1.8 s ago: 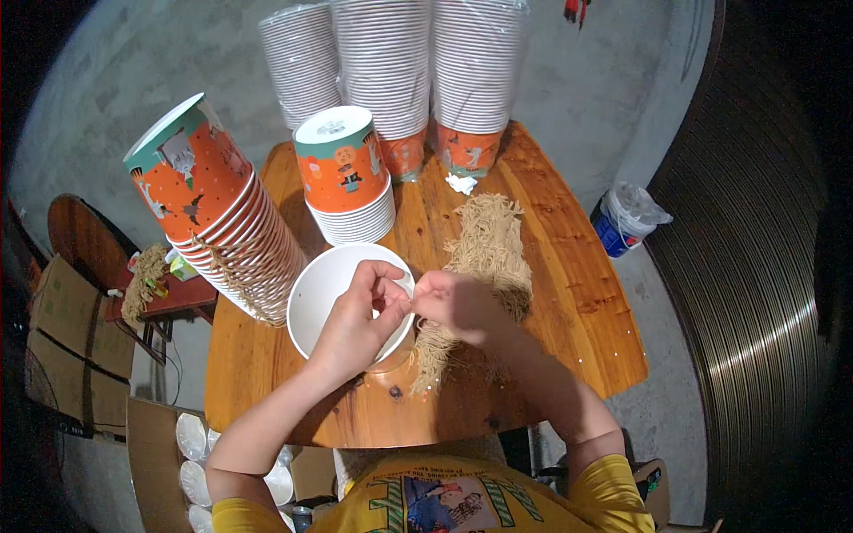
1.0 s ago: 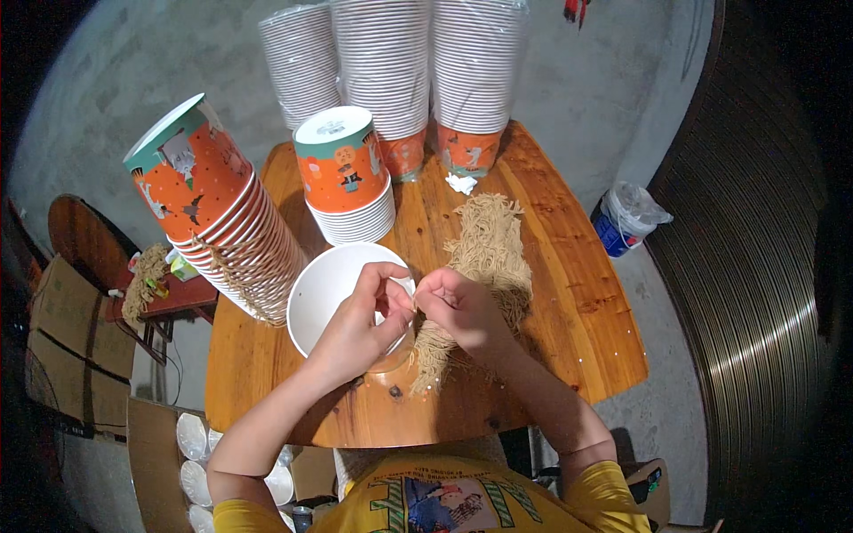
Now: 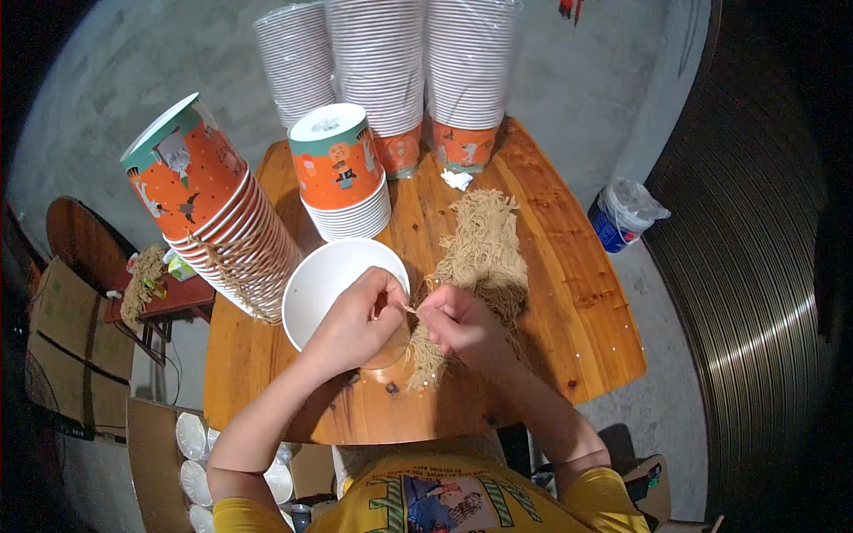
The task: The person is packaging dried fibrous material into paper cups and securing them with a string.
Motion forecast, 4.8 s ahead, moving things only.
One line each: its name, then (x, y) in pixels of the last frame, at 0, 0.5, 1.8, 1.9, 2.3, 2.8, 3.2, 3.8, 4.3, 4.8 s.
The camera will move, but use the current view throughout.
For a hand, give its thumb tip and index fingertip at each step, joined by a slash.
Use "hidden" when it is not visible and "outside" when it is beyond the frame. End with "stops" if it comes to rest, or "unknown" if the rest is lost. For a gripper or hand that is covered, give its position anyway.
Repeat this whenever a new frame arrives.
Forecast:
orange printed paper bucket: (346, 301) (346, 302) (355, 299) (355, 301) (357, 300) (357, 298) (365, 276) (342, 270) stops
piece of jute string: (412, 310) (407, 323) (408, 311) (410, 304) (414, 309) (418, 320) (376, 365) (370, 363) (365, 372) (361, 376)
left hand: (393, 308)/(394, 304) (399, 302)/(393, 302) (396, 293)/(393, 294) (400, 298)/(396, 299) (408, 304)/(403, 305) (395, 360)/(393, 334) (321, 327)/(328, 310) (313, 341)/(309, 336) (353, 338)/(364, 345) (345, 314)/(358, 317)
right hand: (423, 311)/(427, 315) (408, 330)/(411, 333) (421, 314)/(432, 302) (411, 318)/(424, 300) (417, 314)/(430, 314) (425, 328)/(427, 328) (400, 393)/(397, 391) (394, 412)/(383, 396) (372, 420)/(367, 426) (378, 433)/(381, 430)

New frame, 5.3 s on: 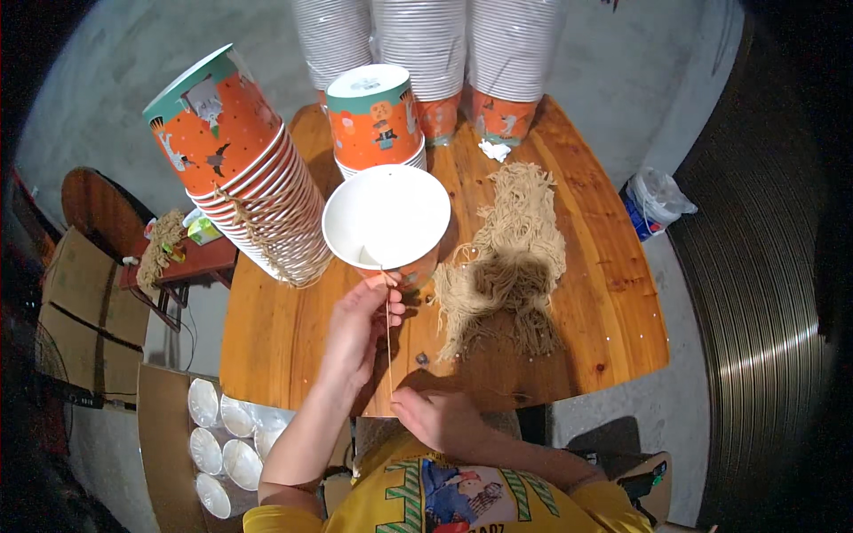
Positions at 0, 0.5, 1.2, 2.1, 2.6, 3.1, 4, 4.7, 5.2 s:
orange printed paper bucket: (386, 225) (386, 226) (381, 224) (367, 272) stops
piece of jute string: (389, 344) (393, 361) (400, 360) (438, 257) (423, 274) (430, 267) (428, 273) (431, 271) (425, 279)
left hand: (387, 285)/(396, 284) (379, 279)/(393, 283) (417, 323)/(416, 309) (321, 264)/(313, 270) (441, 359)/(422, 317) (433, 365)/(434, 357) (452, 365)/(454, 367) (418, 360)/(408, 344) (405, 353)/(394, 341)
right hand: (403, 413)/(404, 405) (396, 445)/(391, 442) (426, 472)/(401, 459) (485, 246)/(484, 259) (456, 264)/(456, 286) (473, 294)/(454, 308) (474, 294)/(453, 303) (423, 368)/(414, 339) (432, 351)/(439, 344)

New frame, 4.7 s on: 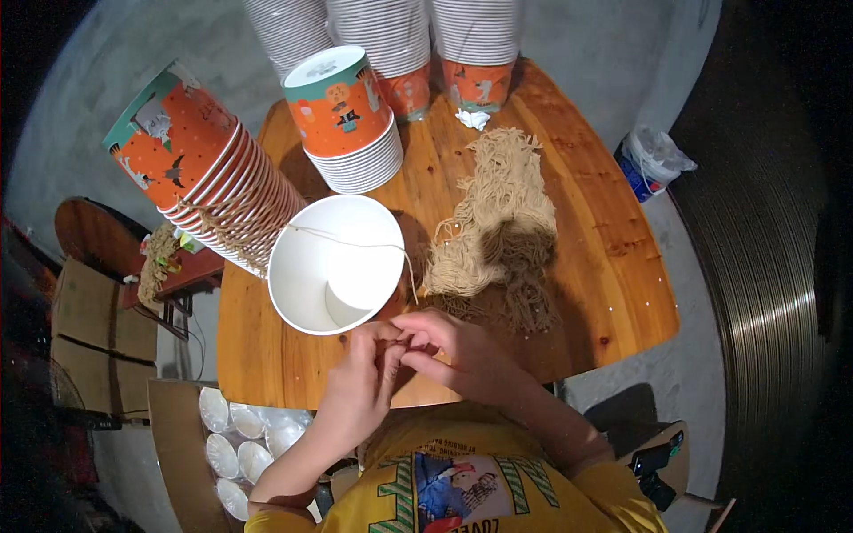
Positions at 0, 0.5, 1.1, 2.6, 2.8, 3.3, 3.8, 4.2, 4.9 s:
piece of jute string: (404, 253) (400, 263) (398, 259) (365, 265) (369, 269) (379, 256) (371, 253) (370, 255) (387, 256)
left hand: (399, 350)/(387, 334) (384, 343)/(371, 332) (365, 329)/(362, 314) (373, 269)/(372, 271) (389, 279)/(387, 273) (400, 289)/(405, 290) (402, 285)/(405, 289) (401, 285)/(407, 286) (405, 292)/(396, 280)
right hand: (405, 358)/(394, 328) (415, 338)/(421, 330) (400, 330)/(412, 324) (412, 306)/(411, 293) (409, 288)/(403, 275) (398, 257)/(392, 248) (417, 291)/(421, 283) (401, 308)/(406, 304) (415, 299)/(419, 283)

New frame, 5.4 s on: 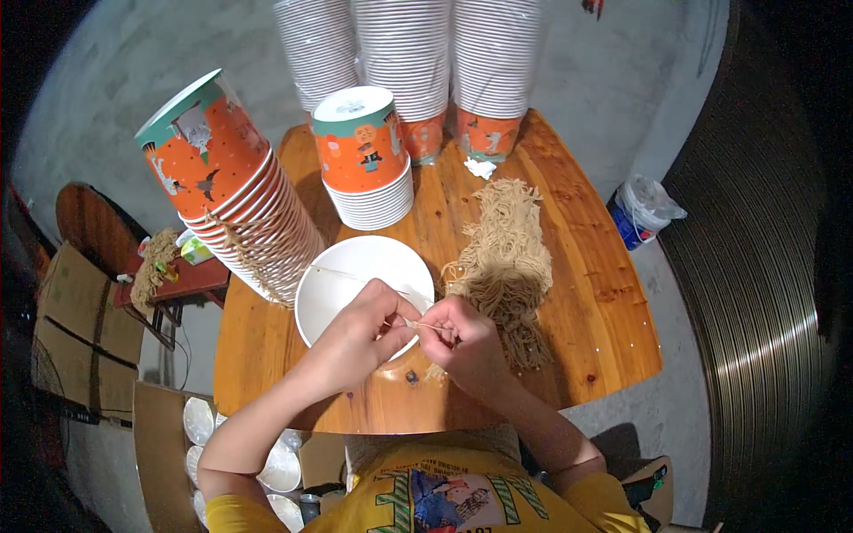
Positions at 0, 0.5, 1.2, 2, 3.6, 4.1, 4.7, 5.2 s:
piece of jute string: (405, 294) (387, 290) (395, 295) (403, 301) (407, 297) (417, 308) (418, 310) (405, 299)
left hand: (407, 334)/(410, 316) (416, 344)/(413, 329) (409, 333)/(407, 322) (406, 333)/(403, 299) (408, 323)/(406, 295) (410, 326)/(406, 319) (407, 325)/(402, 317) (387, 335)/(395, 317)
right hand: (421, 330)/(431, 326) (426, 329)/(434, 325) (425, 331)/(434, 325) (423, 327)/(430, 326) (428, 325)/(430, 315) (425, 339)/(432, 333) (415, 349)/(423, 346) (429, 352)/(431, 346)

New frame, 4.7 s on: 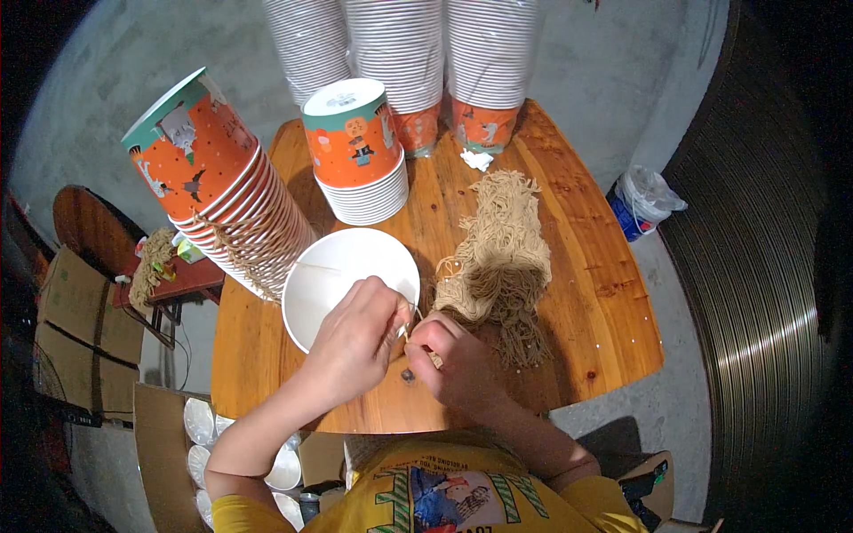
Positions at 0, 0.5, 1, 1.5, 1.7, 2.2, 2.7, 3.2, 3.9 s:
orange printed paper bucket: (350, 294) (350, 293) (365, 282) (366, 277) (382, 265) (368, 271) (373, 270) (362, 271) (153, 103)
piece of jute string: (413, 309) (399, 298) (403, 314) (388, 300) (400, 293) (385, 289) (425, 303) (366, 210) (193, 169)
left hand: (402, 325)/(396, 316) (382, 335)/(389, 316) (394, 362)/(405, 353) (392, 344)/(398, 340) (386, 336)/(394, 331) (385, 335)/(397, 333) (347, 334)/(343, 336) (317, 310)/(271, 250) (130, 130)/(107, 105)
right hand: (411, 349)/(418, 345) (425, 352)/(426, 346) (424, 370)/(424, 358) (413, 373)/(412, 365) (414, 380)/(407, 373) (407, 378)/(398, 371) (458, 286)/(458, 283) (450, 213)/(448, 219) (226, 37)/(217, 50)

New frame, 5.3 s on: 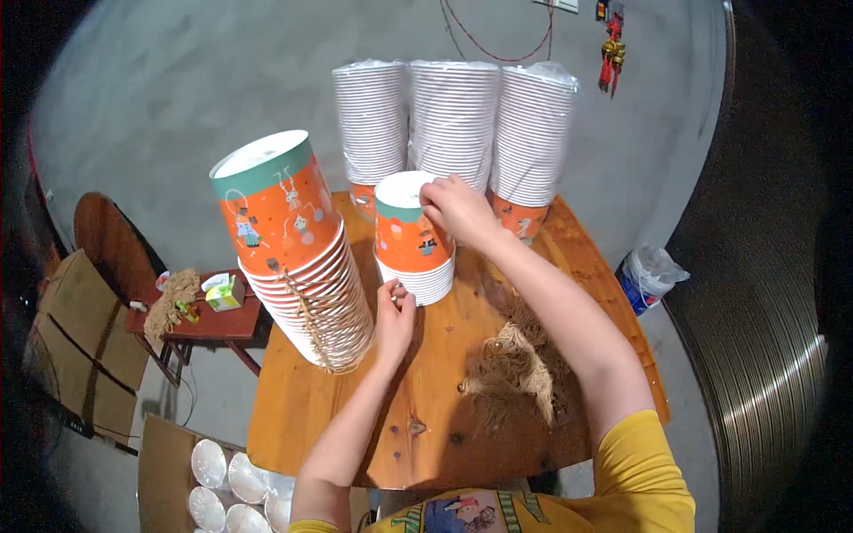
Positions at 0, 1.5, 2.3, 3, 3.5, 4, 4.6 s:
orange printed paper bucket: (413, 223) (426, 327) (423, 344) (428, 342) stops
piece of jute string: hidden hidden hidden (504, 355) (522, 356) (517, 372) (465, 412)
left hand: (411, 295)/(398, 283) (406, 351)/(413, 330) (420, 396)/(431, 378) (425, 394)/(438, 370) (513, 367)/(514, 349) (513, 376)/(511, 367) (448, 418)/(441, 429)
right hand: (427, 209)/(431, 202) (539, 342)/(538, 339) (513, 354)/(518, 357) (513, 354)/(521, 353) (529, 335)/(528, 349) (521, 355)/(521, 363) (493, 394)/(496, 374)

